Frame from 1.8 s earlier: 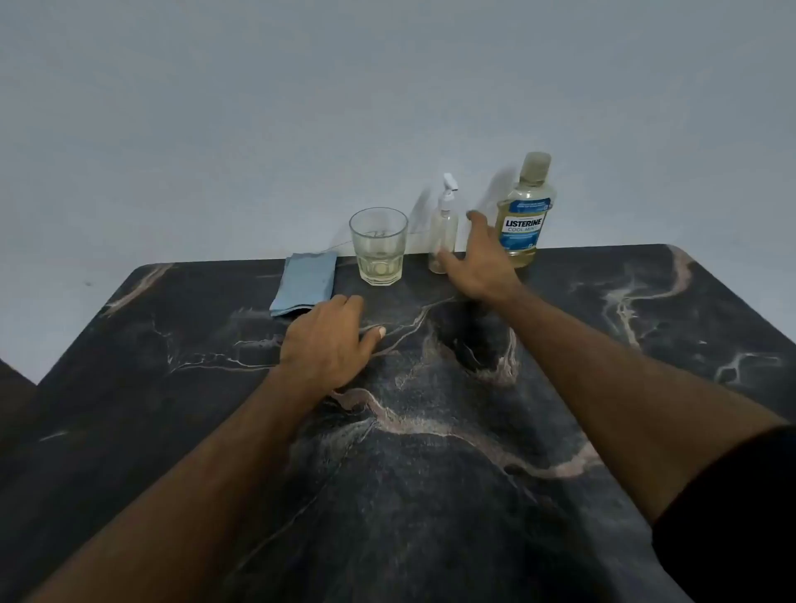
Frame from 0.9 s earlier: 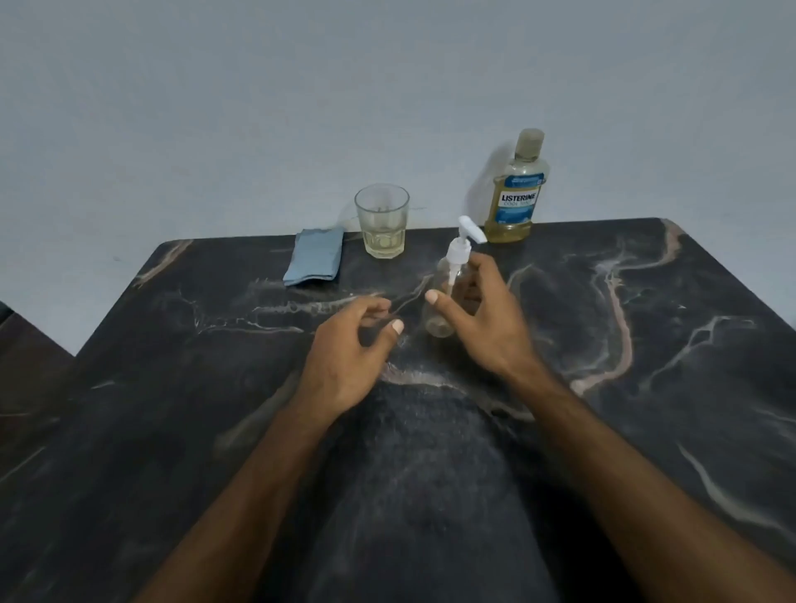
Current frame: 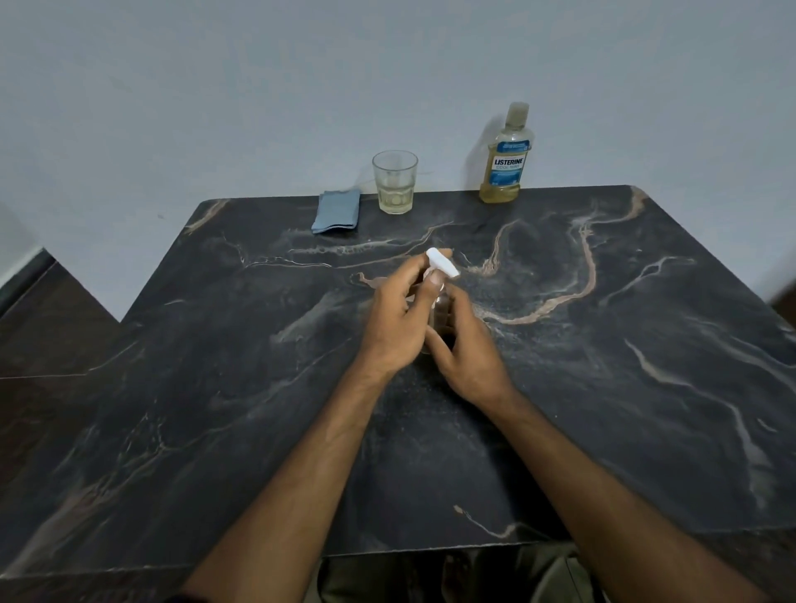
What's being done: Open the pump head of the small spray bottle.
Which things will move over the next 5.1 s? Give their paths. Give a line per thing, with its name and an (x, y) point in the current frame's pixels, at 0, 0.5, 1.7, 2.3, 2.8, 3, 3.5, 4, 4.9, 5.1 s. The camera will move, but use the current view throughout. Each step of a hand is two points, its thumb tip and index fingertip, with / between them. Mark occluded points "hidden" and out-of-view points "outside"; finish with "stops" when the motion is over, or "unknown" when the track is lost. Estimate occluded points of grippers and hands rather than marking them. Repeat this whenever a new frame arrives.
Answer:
left hand: (437, 269)/(447, 254) (453, 277)/(440, 266) (440, 280)/(437, 259) (432, 278)/(432, 259) (423, 277)/(435, 254) (435, 286)/(432, 263) (431, 283)/(430, 264) stops

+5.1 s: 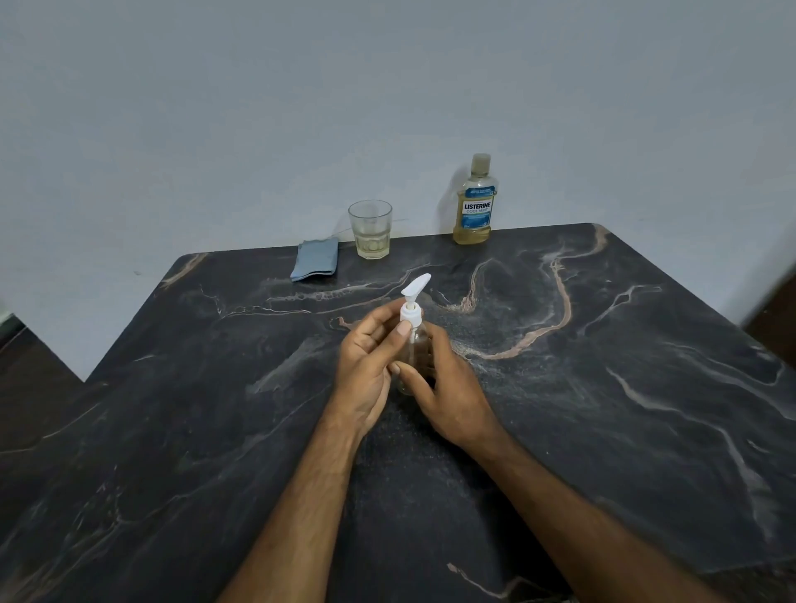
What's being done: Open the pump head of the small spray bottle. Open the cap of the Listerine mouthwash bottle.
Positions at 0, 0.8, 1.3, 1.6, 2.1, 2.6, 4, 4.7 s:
white pump head with tube: (412, 312) (396, 265) (331, 274) (334, 331) (337, 337) (332, 341) stops
Listerine mouthwash bottle: (476, 209) (476, 209) (476, 209) (476, 209) (476, 209) (476, 209) (473, 210) (495, 236)
translucent mouthwash cap: (480, 164) (480, 164) (480, 164) (480, 164) (480, 164) (480, 164) (473, 167) (513, 184)
left hand: (406, 326)/(408, 300) (407, 281)/(384, 258) (345, 277)/(321, 264) (349, 338)/(329, 329) (350, 341)/(331, 334) (350, 347)/(325, 336) (406, 257)/(390, 233) (424, 218)/(410, 193)
right hand: (394, 362)/(409, 321) (393, 363)/(408, 325) (393, 365)/(408, 324) (392, 367)/(408, 327) (390, 373)/(408, 331) (387, 373)/(414, 325) (467, 178)/(470, 146) (502, 190)/(496, 175)

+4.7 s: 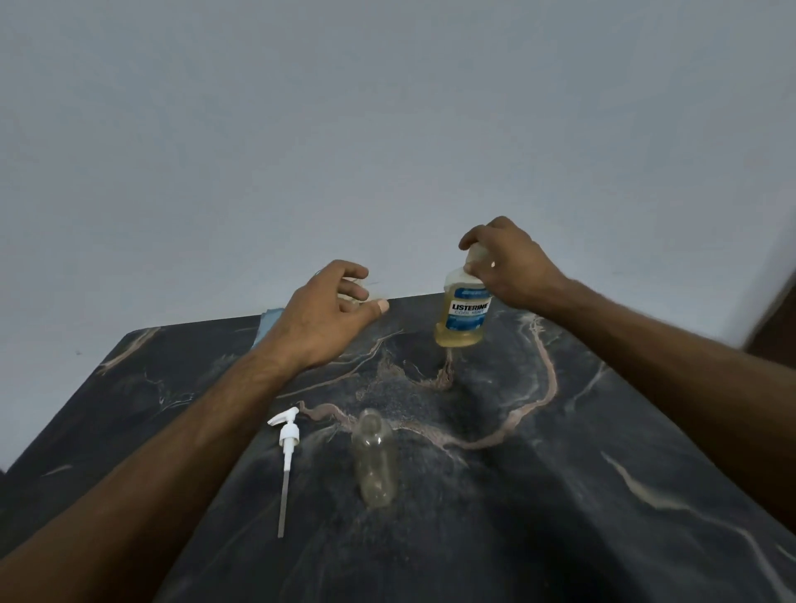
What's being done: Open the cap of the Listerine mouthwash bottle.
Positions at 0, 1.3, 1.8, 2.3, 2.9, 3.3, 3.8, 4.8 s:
Listerine mouthwash bottle: (466, 307) (511, 559) (502, 539) (498, 540) (503, 537) stops
translucent mouthwash cap: (479, 257) (561, 537) (538, 523) (538, 510) (544, 521) (557, 544) (552, 521) (550, 515)
left hand: (384, 297)/(369, 269) (541, 584)/(513, 530) (536, 593)/(523, 538) (538, 583)/(519, 535) (534, 583)/(531, 538) (535, 593)/(528, 534) (535, 589)/(520, 530) (533, 588)/(522, 539)
right hand: (469, 259)/(462, 243) (473, 481)/(497, 435) (449, 478)/(450, 477) (446, 444)/(463, 447) (445, 476)/(447, 490) (452, 506)/(449, 504) (483, 502)/(504, 460) (506, 492)/(497, 418)

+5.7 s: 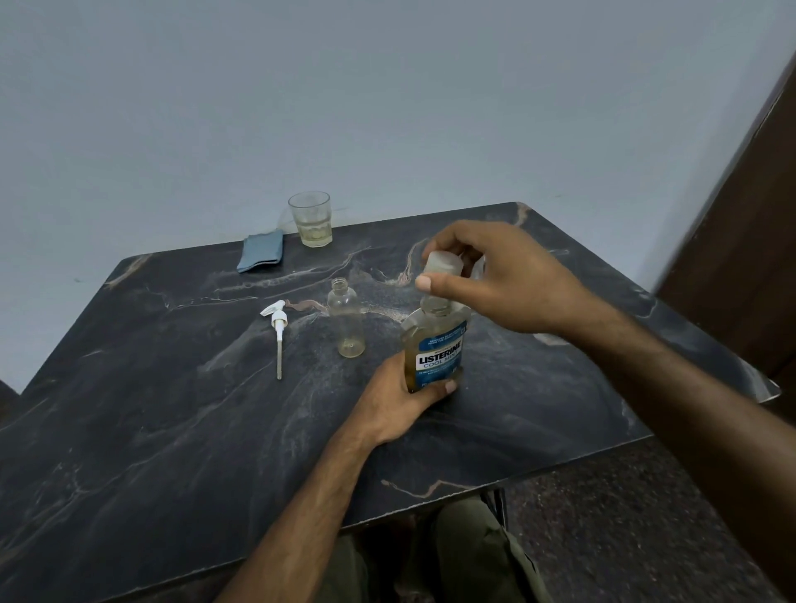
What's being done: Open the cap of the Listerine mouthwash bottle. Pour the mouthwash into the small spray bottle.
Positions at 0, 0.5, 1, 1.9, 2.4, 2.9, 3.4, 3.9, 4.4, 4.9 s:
Listerine mouthwash bottle: (437, 353) (434, 350) (433, 352) (435, 352) (436, 349) (423, 322) (409, 283) (403, 272) stops
translucent mouthwash cap: (443, 267) (507, 260) (505, 299) (500, 300) stops
left hand: (456, 383)/(448, 353) (453, 384)/(444, 357) (451, 386)/(443, 357) (376, 367)/(377, 351) (359, 332)/(323, 308) (369, 331)/(343, 309) stops
right hand: (417, 277)/(427, 260) (490, 261)/(499, 245) (495, 299)/(510, 285) (469, 340)/(479, 296) (424, 362)/(431, 309) (409, 336)/(421, 286) (396, 301)/(400, 251) (396, 293)/(394, 243) stops

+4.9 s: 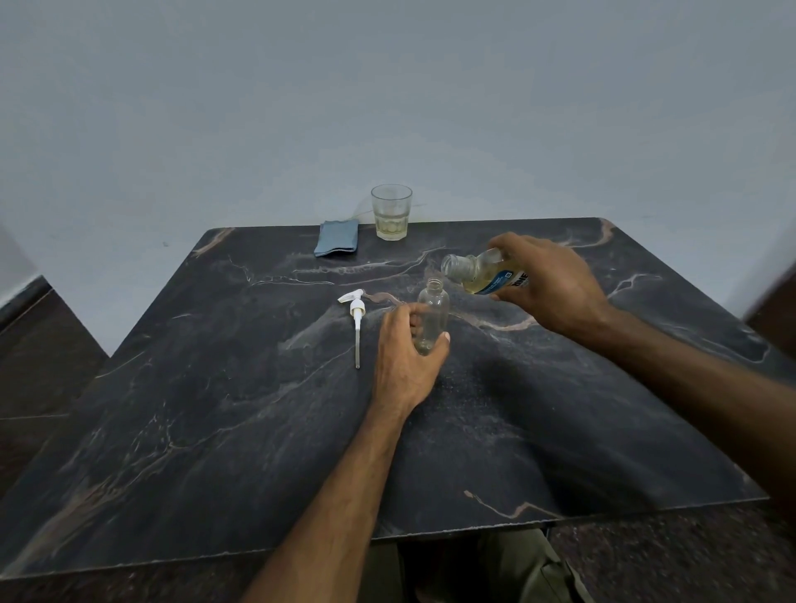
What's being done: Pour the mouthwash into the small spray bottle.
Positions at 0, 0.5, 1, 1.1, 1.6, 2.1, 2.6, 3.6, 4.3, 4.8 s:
Listerine mouthwash bottle: (499, 275) (500, 268) (498, 267) (498, 266) (502, 256) (502, 249) (505, 249) (507, 246) (499, 262) (515, 287)
right hand: (492, 293)/(492, 245) (494, 286)/(490, 238) (493, 286)/(486, 236) (494, 286)/(487, 235) (500, 274)/(492, 229) (502, 265)/(495, 218) (506, 264)/(499, 217) (510, 258)/(501, 216) (496, 281)/(492, 231) (499, 287)/(523, 249)

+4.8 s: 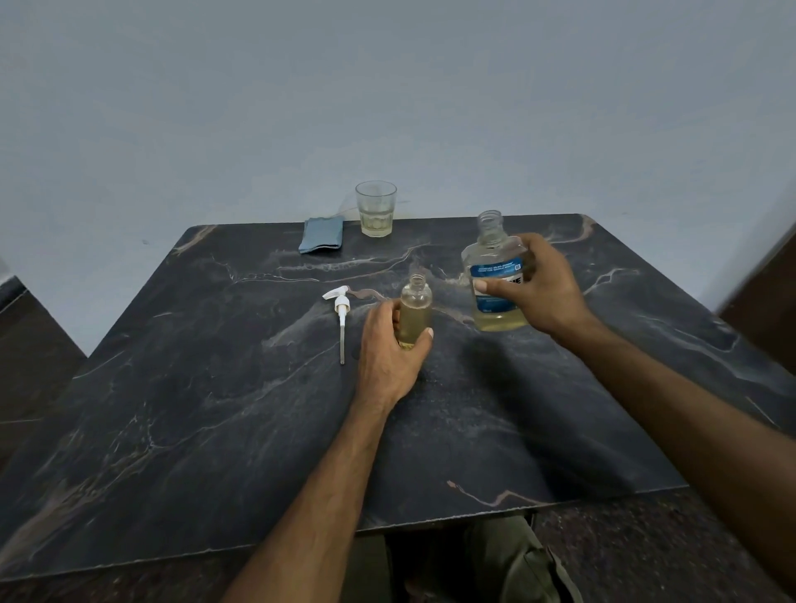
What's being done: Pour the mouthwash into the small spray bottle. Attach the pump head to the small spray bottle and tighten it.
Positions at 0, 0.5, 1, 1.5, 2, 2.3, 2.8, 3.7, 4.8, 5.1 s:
white pump head with tube: (342, 305) (342, 305) (342, 305) (342, 305) (346, 299) (342, 299) (340, 294) (395, 181) (412, 277) (413, 274)
Listerine mouthwash bottle: (496, 281) (513, 292) stops
left hand: (433, 330)/(408, 304) (432, 330)/(407, 306) (431, 331)/(404, 301) (409, 324)/(402, 297) (342, 288)/(337, 280) (351, 289)/(333, 290) (351, 290)/(338, 300) (401, 182)/(389, 175) (410, 293)/(415, 264) (433, 273)/(411, 264)
right hand: (480, 281)/(504, 244) (499, 292)/(521, 262) (515, 301)/(573, 259) (431, 350)/(451, 314) (401, 331)/(419, 297) (402, 332)/(418, 298) (408, 326)/(427, 295) (403, 332)/(420, 298) stops

